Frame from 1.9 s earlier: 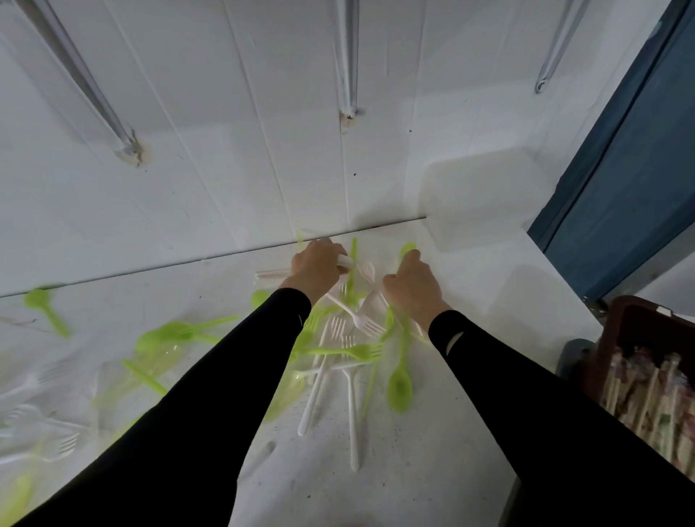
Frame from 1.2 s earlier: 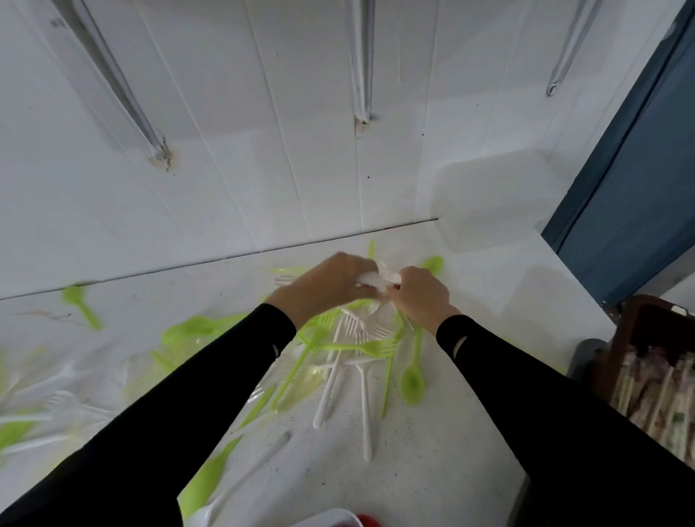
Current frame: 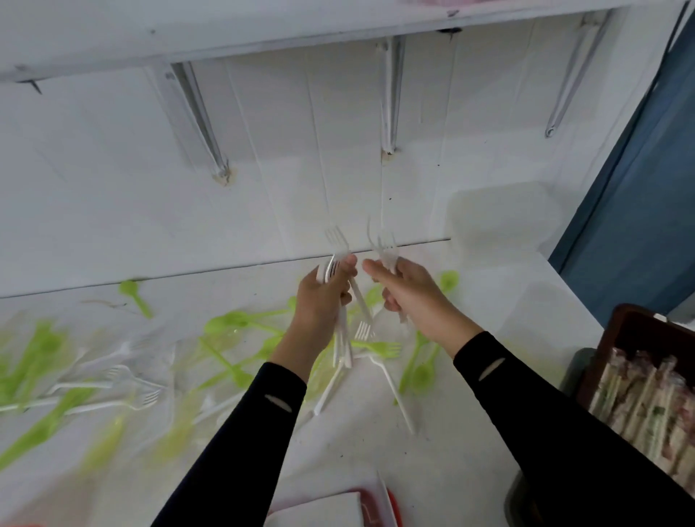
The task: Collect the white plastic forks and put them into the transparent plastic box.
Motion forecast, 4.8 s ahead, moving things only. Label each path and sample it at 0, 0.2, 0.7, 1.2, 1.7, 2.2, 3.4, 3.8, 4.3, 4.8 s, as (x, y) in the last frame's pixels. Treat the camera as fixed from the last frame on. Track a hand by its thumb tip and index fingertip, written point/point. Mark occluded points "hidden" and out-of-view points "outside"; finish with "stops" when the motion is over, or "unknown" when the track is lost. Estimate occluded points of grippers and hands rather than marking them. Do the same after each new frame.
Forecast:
stack of white plastic forks: (338, 313) (338, 328) (338, 326) (337, 326) (339, 333) (339, 335) (327, 325) (341, 322) (299, 327) (335, 328)
white plastic fork: (395, 393) (395, 393) (395, 393) (395, 393) (395, 393) (395, 393) (395, 393) (395, 393) (395, 393) (383, 383)
white plastic fork: (338, 372) (338, 372) (338, 372) (338, 372) (338, 372) (338, 372) (371, 343) (377, 332) hidden hidden
green plastic spoon: (428, 365) (428, 365) (428, 365) (428, 365) (428, 365) (428, 365) (428, 365) (428, 365) (445, 381) (464, 398)
green plastic fork: (371, 348) (371, 348) (371, 348) (371, 348) (371, 348) (371, 348) (367, 324) hidden hidden hidden
left hand: (354, 260)/(354, 275) (344, 274)/(354, 287) (309, 266)/(340, 283) (313, 262)/(334, 280) (325, 272)/(340, 288) (328, 279)/(327, 296) (345, 326)/(339, 331) (362, 327)/(356, 313) (298, 330)/(300, 323) (347, 332)/(346, 320)
right hand: (364, 263)/(370, 273) (344, 303)/(359, 306) (352, 302)/(349, 300) (342, 310)/(342, 309) (362, 295)/(356, 310) (386, 293)/(378, 298) (380, 303)/(385, 310) (370, 291)/(367, 295) (377, 336)/(390, 331) (379, 326)/(390, 321)

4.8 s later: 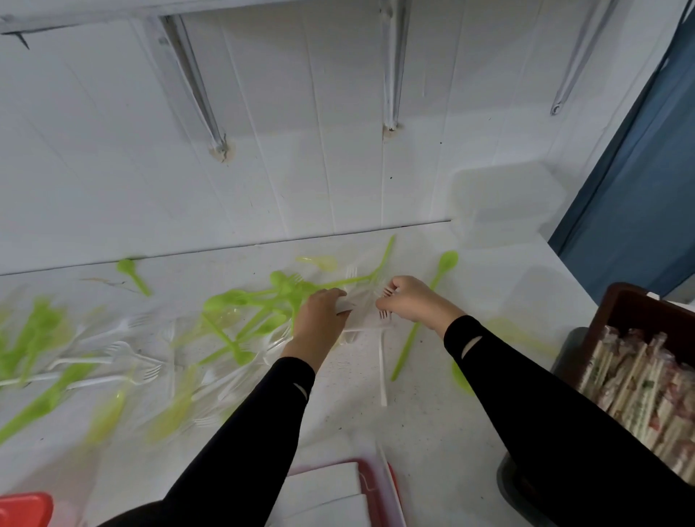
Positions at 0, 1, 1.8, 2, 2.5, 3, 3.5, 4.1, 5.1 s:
stack of white plastic forks: (335, 306) (333, 295) (335, 333) (333, 334) (330, 323) (328, 324) (337, 322) (340, 311) (333, 315)
white plastic fork: (382, 359) (429, 329) (412, 315) (410, 318) (402, 319) (388, 320) (393, 318) (368, 299) hidden
green plastic spoon: (460, 375) (408, 365) (410, 362) (406, 362) stops
left hand: (347, 310)/(345, 298) (357, 290)/(349, 305) (371, 281)/(368, 288) (371, 282)/(366, 289) (332, 258)/(337, 273) (340, 260)/(341, 279) (344, 270)/(343, 276) (335, 266)/(341, 274) (335, 262)/(341, 276)
right hand: (378, 304)/(390, 300) (392, 291)/(402, 296) (375, 261)/(383, 275) (365, 276)/(371, 284) (360, 273)/(353, 286) (348, 297)/(351, 300) (362, 285)/(371, 280) (369, 258)/(352, 273) (342, 297)/(318, 283)

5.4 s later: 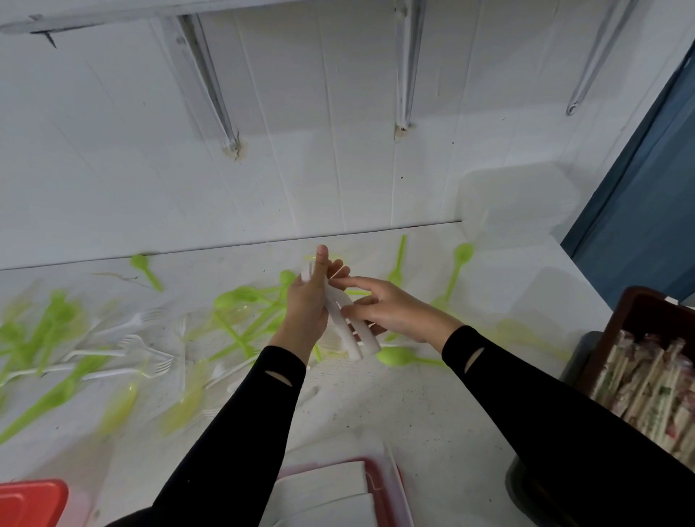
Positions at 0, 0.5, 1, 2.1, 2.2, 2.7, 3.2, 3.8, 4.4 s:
stack of white plastic forks: (340, 311) (336, 288) (321, 281) (308, 279) (307, 277) (358, 301) (353, 296) stops
left hand: (325, 249)/(335, 265) (307, 254)/(321, 265) (295, 255)/(299, 258) (278, 256)/(281, 260) (275, 256)/(280, 260) (341, 261)/(354, 268) (340, 261)/(349, 265) (334, 260)/(340, 264) (327, 254)/(337, 263)
right hand: (342, 308)/(328, 281) (350, 309)/(349, 280) (362, 281)/(354, 280) (386, 318)/(378, 317) (400, 307)/(390, 303) (374, 289)/(373, 286) (367, 289)/(362, 270) (368, 294)/(360, 284) (360, 308)/(348, 284)

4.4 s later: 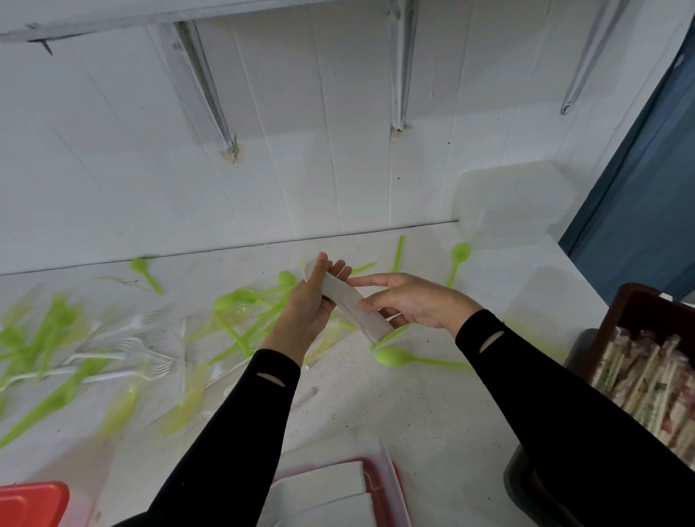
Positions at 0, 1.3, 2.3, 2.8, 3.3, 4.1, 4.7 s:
stack of white plastic forks: (350, 301) (336, 287) (297, 297) (318, 482) (300, 504) (295, 499) (295, 499)
left hand: (324, 255)/(335, 264) (321, 262)/(326, 267) (309, 318)/(305, 291) (302, 513)/(315, 456) (293, 506)/(286, 494) (254, 393)/(245, 390) (251, 349)/(241, 346)
right hand: (357, 308)/(345, 285) (354, 303)/(353, 284) (350, 308)/(346, 293) (355, 339)/(338, 334) (310, 362)/(298, 366) (287, 379)/(274, 384) (293, 426)/(298, 412)

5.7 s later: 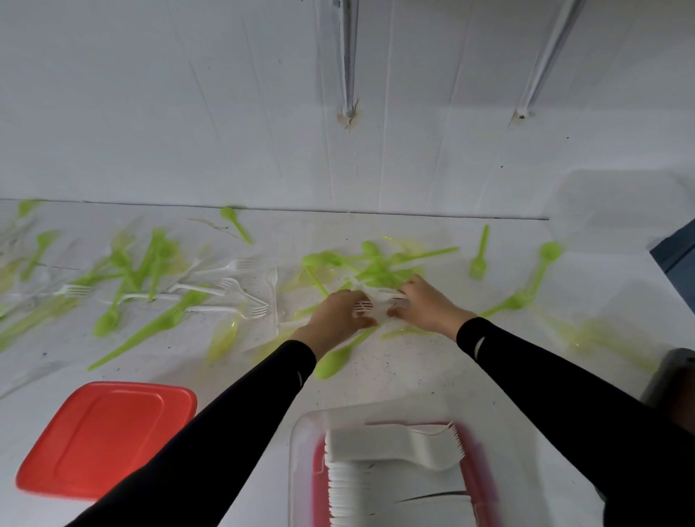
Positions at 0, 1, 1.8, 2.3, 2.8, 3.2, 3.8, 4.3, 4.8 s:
bunch of white plastic forks: (358, 309) (341, 283) (270, 321) (257, 333) (272, 345) (240, 314) (213, 327) (205, 320) (198, 324)
small bunch of white plastic forks: (393, 301) (425, 259) (346, 259) (313, 285) (312, 303) (274, 311) (247, 294) (249, 296) (231, 300)
left hand: (375, 322)/(369, 303) (357, 288)/(342, 296) (269, 278)/(292, 279) (260, 267)/(279, 295) (269, 304)/(292, 315) (237, 305)/(242, 296) (210, 289)/(233, 290) (193, 291)/(200, 286) (189, 292)/(194, 290)
right hand: (386, 312)/(398, 304) (404, 257)/(413, 271) (326, 248)/(344, 263) (292, 287)/(316, 296) (276, 302)/(287, 319) (245, 306)/(242, 317) (209, 291)/(224, 303) (244, 307)/(244, 297) (225, 306)/(228, 313)

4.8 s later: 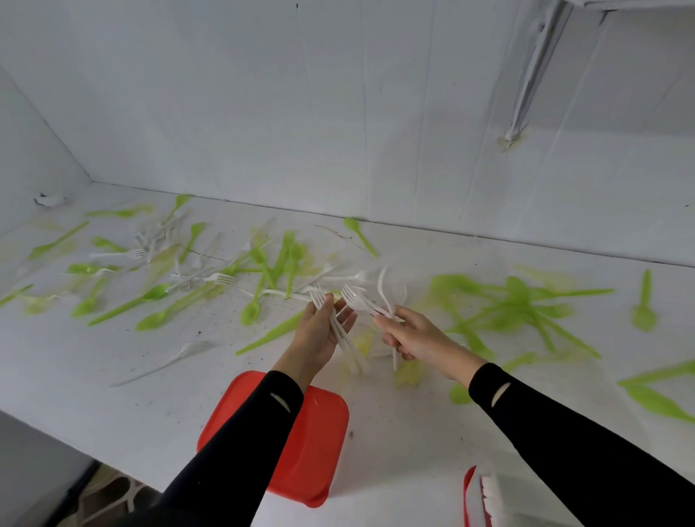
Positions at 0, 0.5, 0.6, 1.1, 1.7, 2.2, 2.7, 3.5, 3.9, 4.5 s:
bunch of white plastic forks: (338, 329) (348, 340) (349, 339) (336, 333) (345, 343) (351, 339) (328, 331) (356, 309) (325, 248) (342, 321)
small bunch of white plastic forks: (380, 312) (377, 317) (380, 318) (407, 308) (365, 311) (364, 306) hidden hidden hidden hidden
white plastic fork: hidden hidden hidden hidden hidden hidden (374, 327) (458, 291) (393, 311) (392, 318)
left hand: (334, 297)/(337, 296) (349, 298)/(358, 311) (345, 299)/(359, 308) (335, 293)/(336, 298) (354, 291)/(358, 307) (330, 285)/(349, 306) (328, 282)/(326, 295) (402, 317)/(398, 304) (339, 242)/(327, 248) (334, 281)/(336, 283)
right hand: (377, 317)/(374, 325) (373, 321)/(372, 332) (373, 319)/(370, 340) (398, 292)/(380, 302) (374, 321)/(370, 322) (375, 317)/(369, 308) (414, 317)/(405, 314) (469, 277)/(470, 280) (397, 309)/(416, 314) (414, 319)/(412, 318)

